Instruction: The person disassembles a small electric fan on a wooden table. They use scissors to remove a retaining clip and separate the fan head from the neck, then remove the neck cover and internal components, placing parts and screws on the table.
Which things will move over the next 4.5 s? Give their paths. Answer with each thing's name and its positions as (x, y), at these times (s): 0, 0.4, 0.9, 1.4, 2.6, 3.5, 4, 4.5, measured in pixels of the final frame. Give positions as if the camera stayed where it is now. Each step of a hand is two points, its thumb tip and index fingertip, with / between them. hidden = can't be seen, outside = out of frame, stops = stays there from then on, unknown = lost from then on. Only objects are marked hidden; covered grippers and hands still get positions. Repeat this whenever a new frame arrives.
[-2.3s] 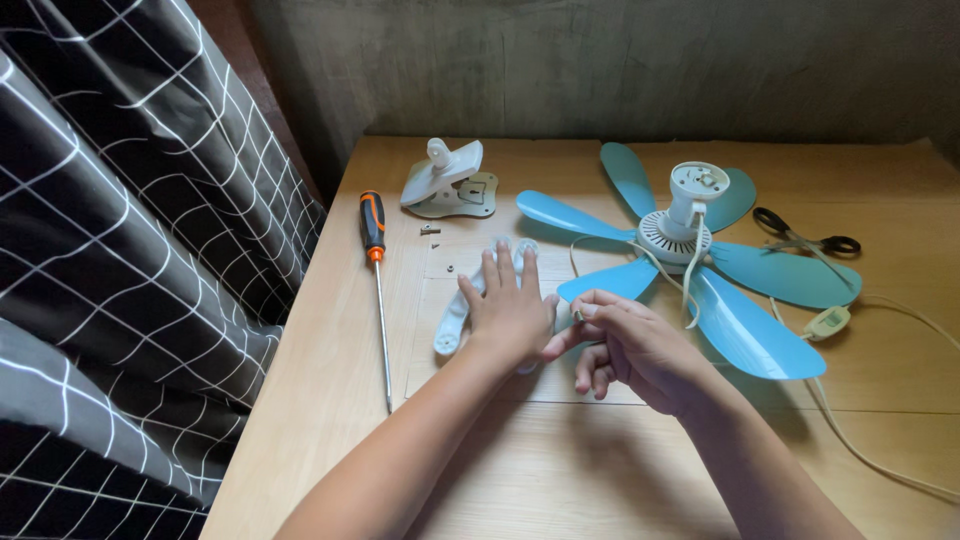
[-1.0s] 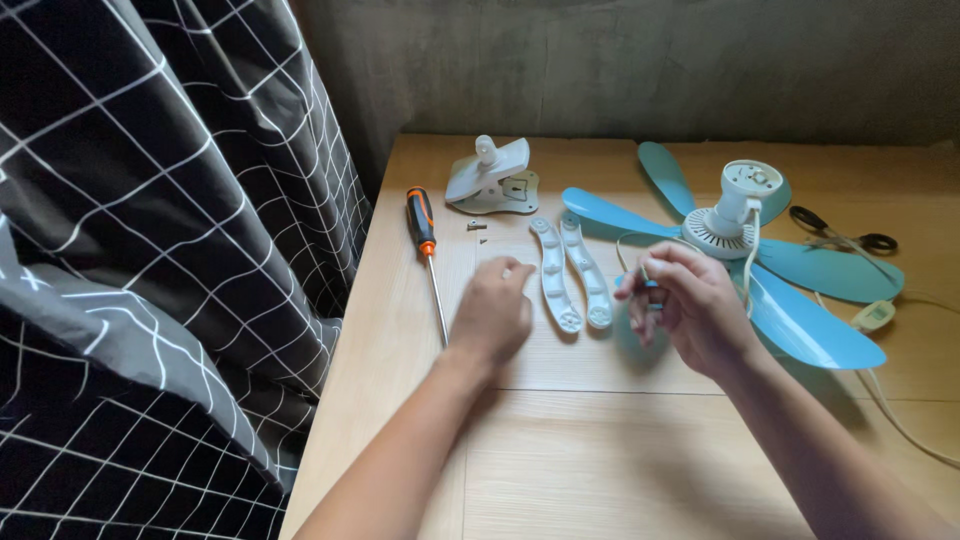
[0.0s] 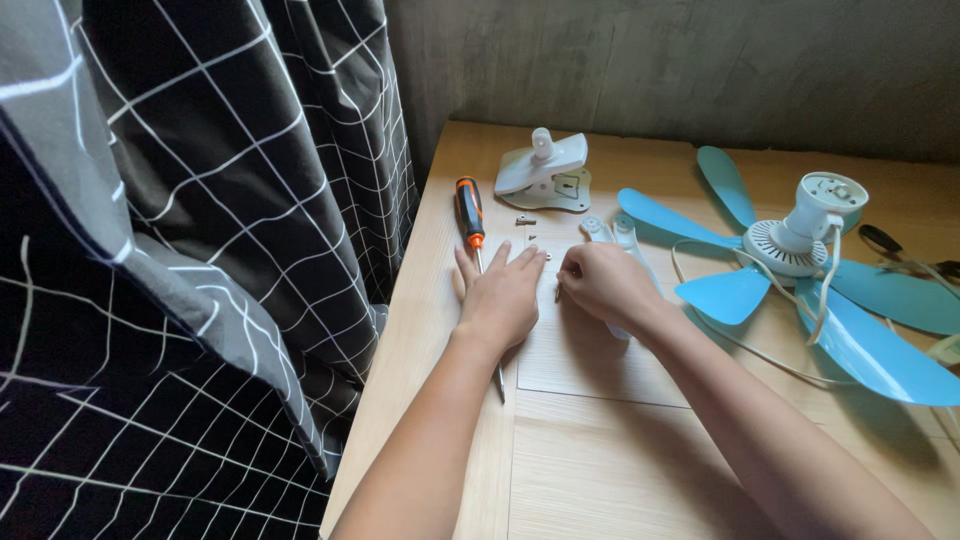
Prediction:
metal bolt: (558, 291) (557, 289) (547, 280) (534, 275) stops
small metal nut: (547, 256) (547, 256) (555, 268) (564, 273) (540, 281) stops
left hand: (523, 287)/(541, 254) (517, 282)/(519, 256) (547, 291)/(535, 285) (527, 272)/(524, 271) (512, 272)/(519, 260) (607, 274)/(623, 233) (795, 255)/(765, 223) (761, 274)/(748, 239)
right hand: (563, 277)/(569, 277) (571, 249)/(562, 243) (562, 264)/(564, 260) (577, 274)/(572, 270) (697, 247)/(688, 240) (856, 275)/(844, 270) (855, 291)/(853, 280) (827, 298)/(833, 295)

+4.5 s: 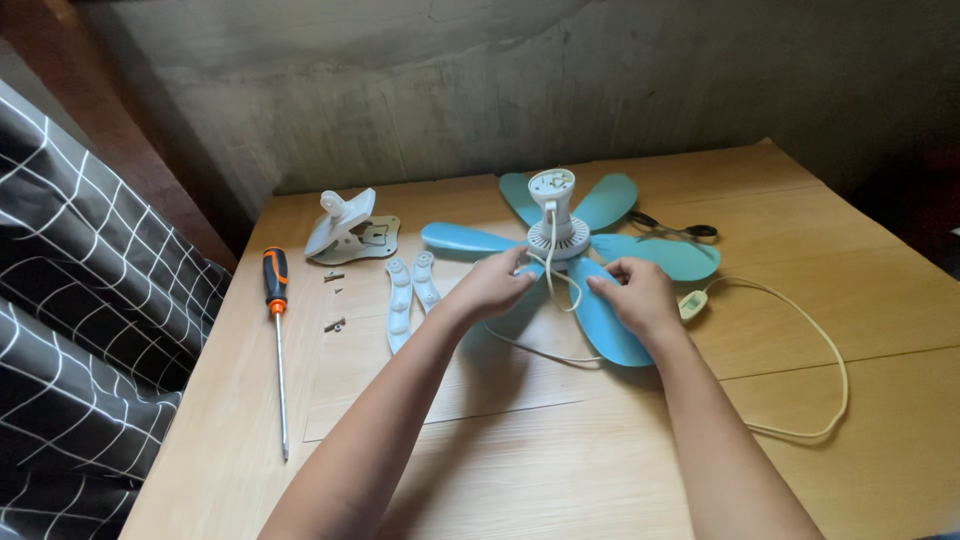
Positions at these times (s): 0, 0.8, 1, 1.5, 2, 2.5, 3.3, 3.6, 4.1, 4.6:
small fan with blue blades and cord: (557, 235) (602, 170) (626, 166) (694, 175) (695, 178) (692, 196) (509, 204) (483, 227) (482, 257) (492, 259)
left hand: (533, 273)/(526, 244) (508, 237)/(520, 226) (489, 221)/(498, 216) (576, 387)/(598, 359) (564, 304)/(570, 306) (541, 237)/(543, 217) (503, 184)/(491, 169) (472, 214)/(475, 195) (468, 271)/(466, 233) (482, 292)/(480, 251)
right hand: (593, 281)/(602, 277) (634, 239)/(645, 233) (647, 233)/(654, 230) (683, 220)/(692, 224) (684, 213)/(693, 219) (645, 227)/(660, 233) (530, 292)/(541, 281) (546, 292)/(547, 295) (690, 263)/(693, 254) (665, 278)/(687, 267)

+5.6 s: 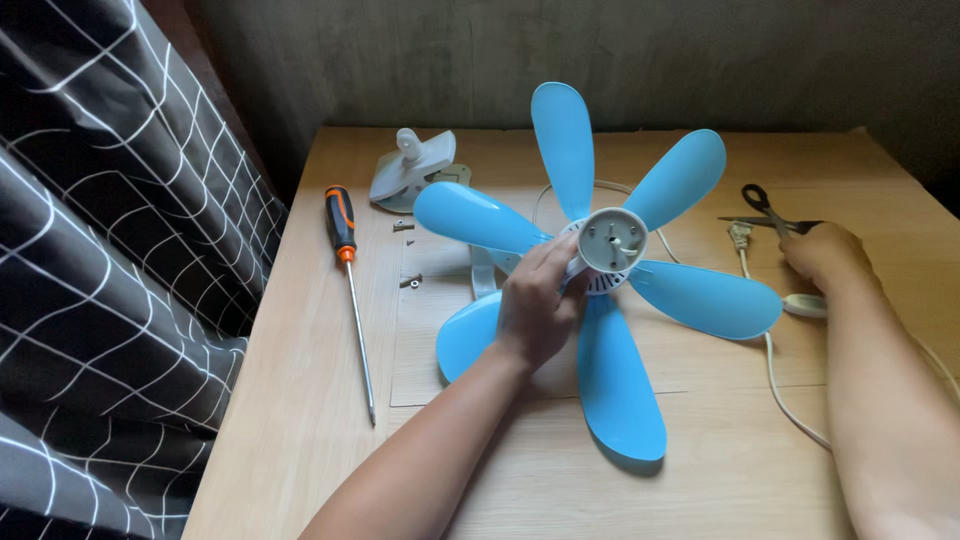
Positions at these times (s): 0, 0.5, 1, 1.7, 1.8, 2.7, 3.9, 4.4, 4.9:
black-handled scissors: (778, 222) (905, 122) (870, 95) (786, 43) (771, 37) (721, 39) (740, 34) (719, 48) (742, 21)
left hand: (583, 277)/(579, 234) (586, 270)/(580, 227) (593, 258)/(594, 227) (624, 126)/(593, 78) (630, 139)/(614, 73) (622, 146)/(631, 127) (648, 147)/(664, 132) (645, 131)/(650, 112) (709, 120)/(679, 89)
right hand: (785, 247)/(799, 257) (868, 180)/(865, 172) (741, 194)/(749, 133) (705, 130)/(695, 137) (692, 134)/(682, 141) (677, 150)/(665, 148) (678, 160)/(664, 160) (657, 170)/(654, 167) (643, 181)/(668, 207)

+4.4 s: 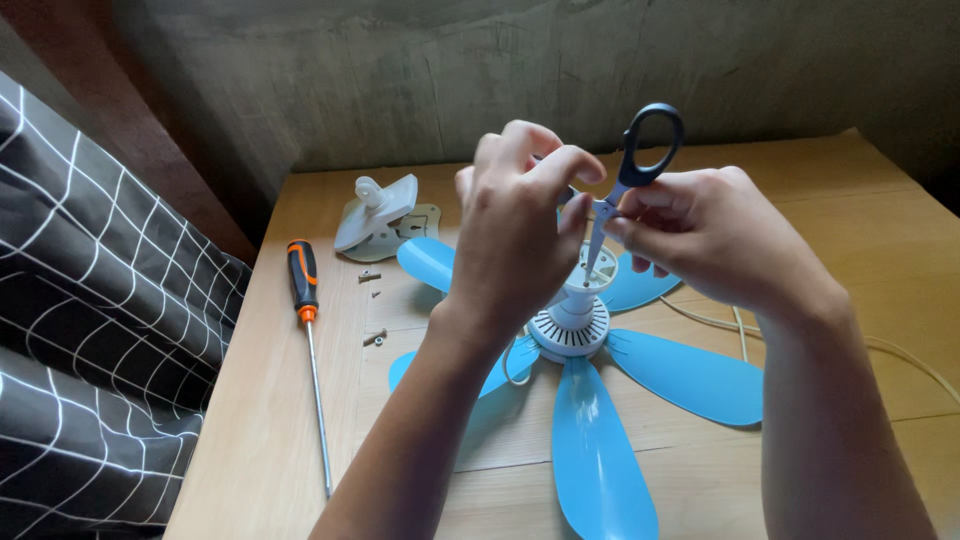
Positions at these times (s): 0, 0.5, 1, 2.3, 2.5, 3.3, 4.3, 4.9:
black-handled scissors: (606, 210) (622, 193) (619, 195) (612, 220) (612, 222) (639, 206) (621, 215) (625, 231)
left hand: (593, 201)/(595, 182) (655, 199)/(622, 161) (635, 205)/(620, 136) (637, 182)/(581, 103) (650, 192)/(601, 127) (661, 226)/(641, 217) (587, 264)/(577, 231) (582, 315)/(564, 256)
right hand: (614, 236)/(612, 230) (599, 248)/(629, 273) (602, 243)/(625, 257) (674, 260)/(671, 239) (634, 295)/(656, 282) (661, 191)/(618, 166) (663, 209)/(638, 146) (623, 197)/(644, 155)

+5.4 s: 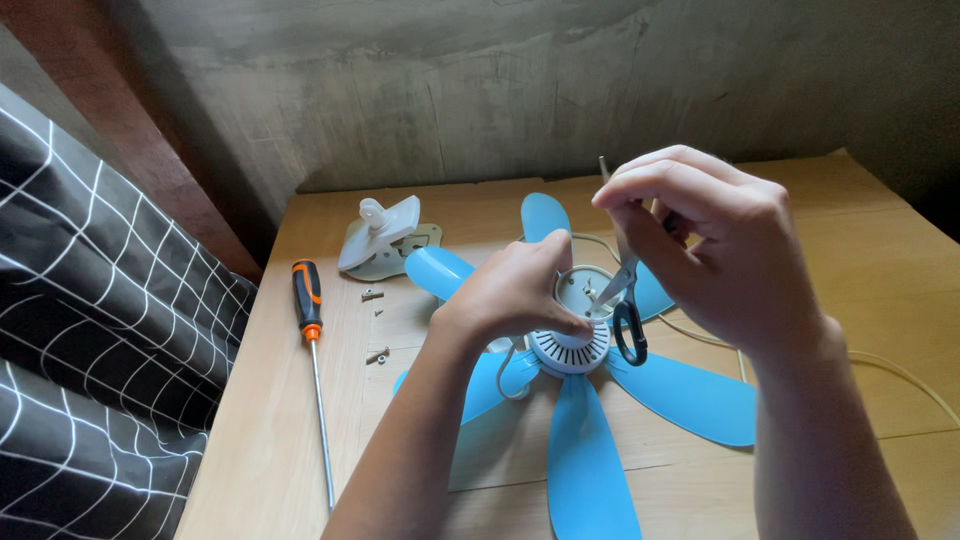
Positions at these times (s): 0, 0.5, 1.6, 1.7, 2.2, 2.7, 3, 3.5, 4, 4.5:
black-handled scissors: (627, 270) (637, 252) (631, 248) (632, 255) (612, 268) (605, 266) (620, 261) (615, 275) (626, 271) (675, 234)
left hand: (586, 338)/(561, 270) (584, 339)/(556, 273) (573, 342)/(591, 276) (571, 342)/(591, 277) (574, 342)/(592, 279) (575, 346)/(588, 283) (579, 345)/(579, 281) (580, 344)/(576, 283) (578, 343)/(584, 282) (572, 350)/(586, 280)
right hand: (618, 205)/(607, 190) (648, 232)/(639, 165) (663, 221)/(638, 187) (659, 228)/(637, 187) (629, 230)/(610, 203) (631, 216)/(627, 209) (649, 203)/(672, 180) (629, 253)/(624, 241) (621, 235)/(632, 237) (700, 145)/(704, 161)

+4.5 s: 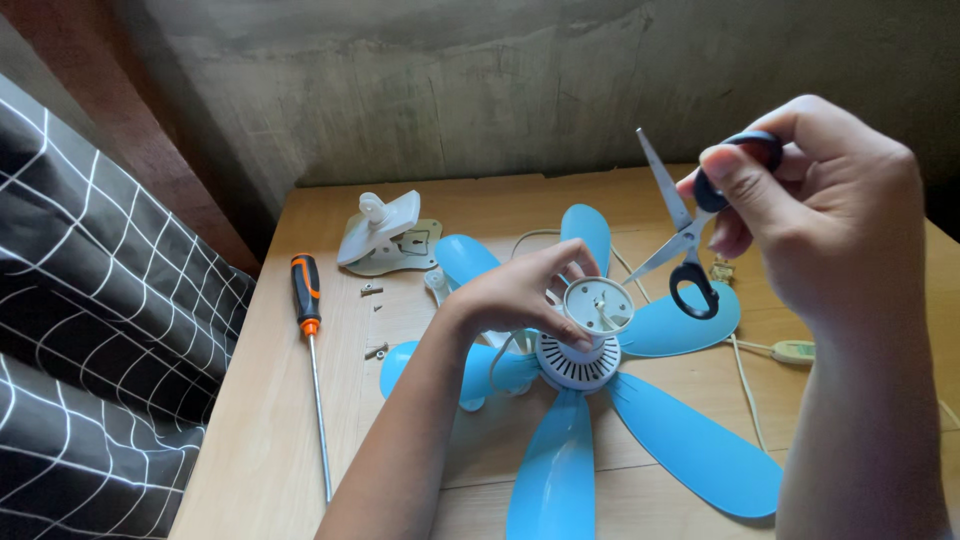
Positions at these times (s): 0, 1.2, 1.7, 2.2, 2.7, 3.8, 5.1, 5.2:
black-handled scissors: (690, 235) (650, 243) (642, 242) (655, 249) (668, 234) (667, 226) (623, 234) (633, 230)
left hand: (579, 351)/(594, 279) (588, 342)/(597, 277) (601, 334)/(592, 277) (603, 333)/(593, 274) (600, 334)/(596, 277) (600, 335)/(593, 277) (583, 325)/(572, 267) (583, 326)/(571, 270)
right hand: (718, 143)/(722, 160) (636, 208)/(645, 209) (648, 185)/(651, 122) (746, 210)/(703, 159) (728, 163)/(715, 149) (697, 147)/(662, 127) (684, 168)/(653, 145) (701, 151)/(666, 139)

